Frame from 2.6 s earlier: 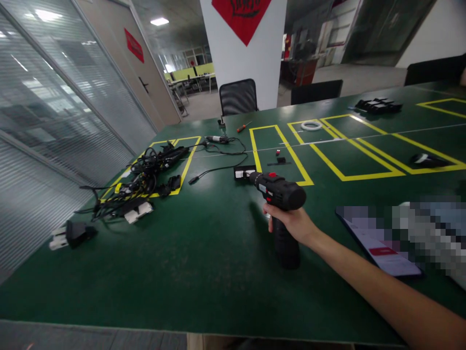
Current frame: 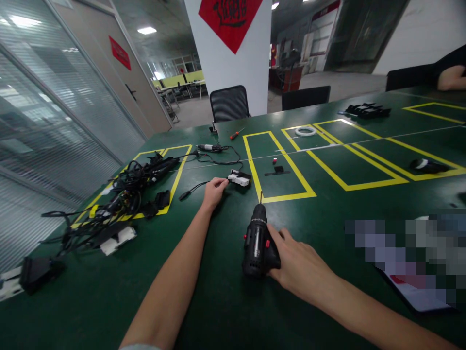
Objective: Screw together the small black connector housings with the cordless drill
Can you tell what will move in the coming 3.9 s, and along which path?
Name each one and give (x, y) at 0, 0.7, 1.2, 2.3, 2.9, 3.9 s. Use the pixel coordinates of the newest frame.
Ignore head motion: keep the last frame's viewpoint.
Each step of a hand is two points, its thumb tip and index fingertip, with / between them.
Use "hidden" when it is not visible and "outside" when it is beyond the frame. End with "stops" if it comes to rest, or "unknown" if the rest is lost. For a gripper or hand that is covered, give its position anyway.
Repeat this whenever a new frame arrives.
black and red cordless drill: (264, 248) (264, 261) stops
small black connector housing: (240, 181) (238, 181) (240, 186) (244, 189) (226, 191) (74, 293)
white connector insert: (239, 180) (238, 181) (240, 186) (246, 188) (244, 176) (237, 208)
left hand: (228, 182)/(229, 182) (222, 178)/(223, 178) (218, 209)/(218, 206) (243, 193)/(245, 182) (232, 199)/(224, 184) (113, 271)/(73, 251)
right hand: (272, 270)/(264, 226) (239, 187)/(241, 174) (246, 190)/(239, 183) (252, 184)/(245, 180) (252, 184)/(251, 182) (250, 214)/(246, 209)

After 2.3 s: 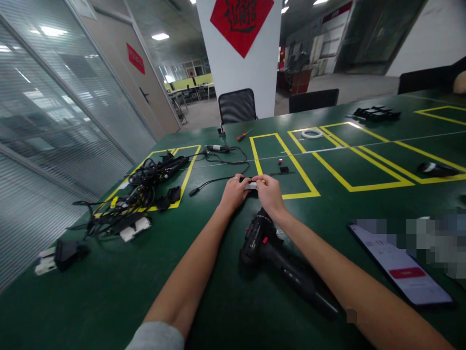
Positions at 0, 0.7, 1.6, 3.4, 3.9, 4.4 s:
small black connector housing: (250, 187) (233, 188) (105, 265) hidden hidden hidden
white connector insert: (251, 186) (250, 174) (243, 204) hidden hidden hidden
left hand: (248, 190)/(251, 180) (239, 195)/(231, 181) (135, 250)/(103, 231) unknown
right hand: (258, 182)/(251, 177) (258, 181)/(256, 180) (255, 209)/(251, 204) (254, 212)/(247, 210) (260, 210)/(250, 195) (251, 211)/(245, 197)

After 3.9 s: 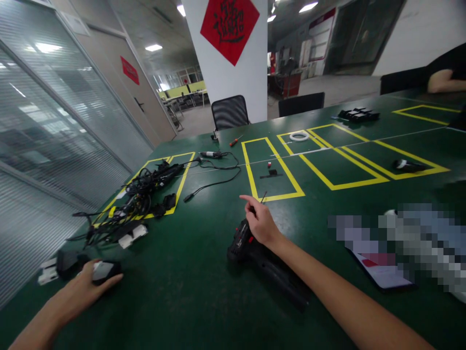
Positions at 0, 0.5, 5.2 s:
right hand: (248, 212)/(239, 199) (239, 214)/(233, 201) (230, 234)/(217, 234)

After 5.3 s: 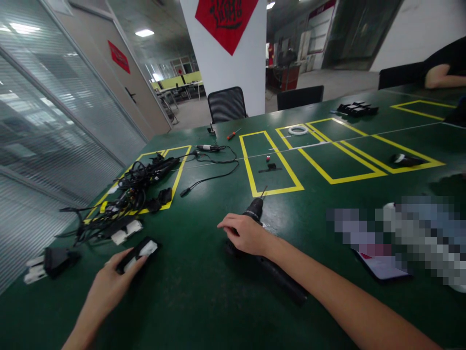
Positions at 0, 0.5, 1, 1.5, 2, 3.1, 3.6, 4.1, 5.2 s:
black and red cordless drill: (251, 245) (251, 245) (247, 241) (259, 233) (170, 237) (188, 224) (192, 223) (193, 224) (197, 225)
small black connector housing: (138, 256) (221, 197) (224, 198) (221, 200) (221, 200) (235, 187) stops
white connector insert: (143, 254) (222, 198) (225, 197) (221, 198) (221, 198) (237, 188) stops
left hand: (146, 254)/(138, 250) (224, 201)/(221, 191) (219, 194)/(217, 186) (209, 219)/(212, 216) (208, 238)/(222, 218) (217, 243)/(224, 221) (220, 241)/(225, 225) stops
right hand: (227, 229)/(215, 229) (240, 244)/(228, 237) (263, 265)/(258, 238) (271, 264)/(278, 235) (210, 269)/(213, 233) (235, 189)/(234, 180) stops

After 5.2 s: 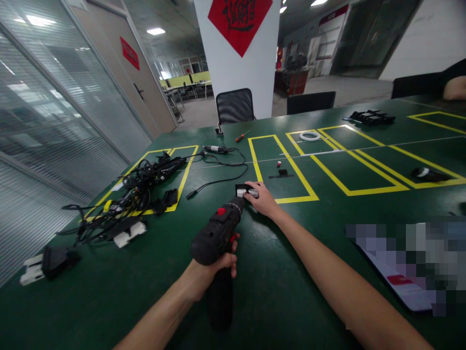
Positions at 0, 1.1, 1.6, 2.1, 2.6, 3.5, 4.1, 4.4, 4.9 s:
black and red cordless drill: (218, 242) (220, 233) (226, 225) stops
white connector insert: (248, 193) (244, 188) (250, 184) stops
left hand: (238, 257)/(239, 239) (239, 244)/(239, 231) (245, 237)/(244, 229) (247, 236)/(244, 234) (245, 238)/(242, 237) (246, 238)/(243, 234) stops

